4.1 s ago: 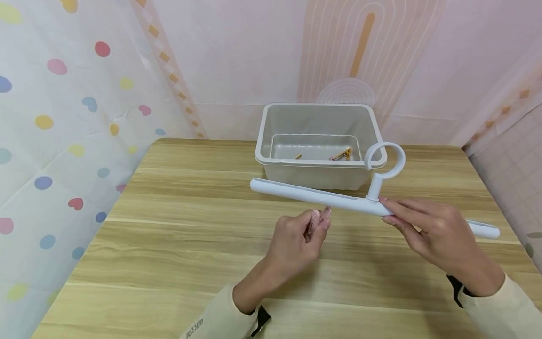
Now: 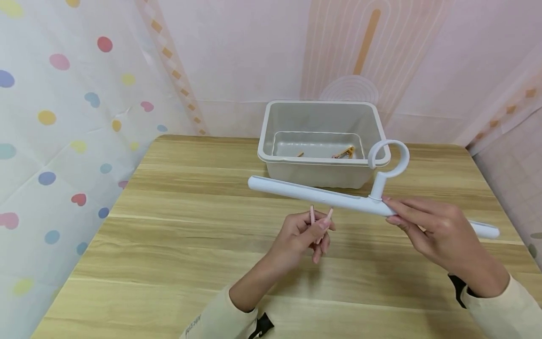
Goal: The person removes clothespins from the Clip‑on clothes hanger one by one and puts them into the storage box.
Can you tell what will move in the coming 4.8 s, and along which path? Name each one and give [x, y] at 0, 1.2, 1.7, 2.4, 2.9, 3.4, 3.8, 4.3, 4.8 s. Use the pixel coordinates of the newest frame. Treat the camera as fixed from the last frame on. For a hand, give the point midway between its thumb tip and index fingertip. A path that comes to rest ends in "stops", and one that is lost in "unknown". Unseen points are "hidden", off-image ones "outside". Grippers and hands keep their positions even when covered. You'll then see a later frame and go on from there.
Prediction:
left hand: [319, 226] [316, 228] [313, 229] [309, 225] [321, 225] [308, 224] [307, 218] [316, 223] [308, 224]

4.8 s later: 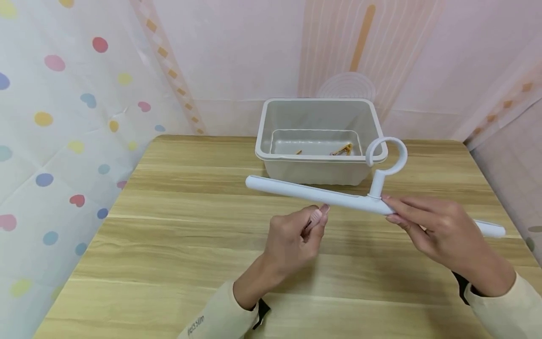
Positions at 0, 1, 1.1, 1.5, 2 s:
left hand: [306, 222] [315, 221] [314, 219] [304, 221] [303, 210]

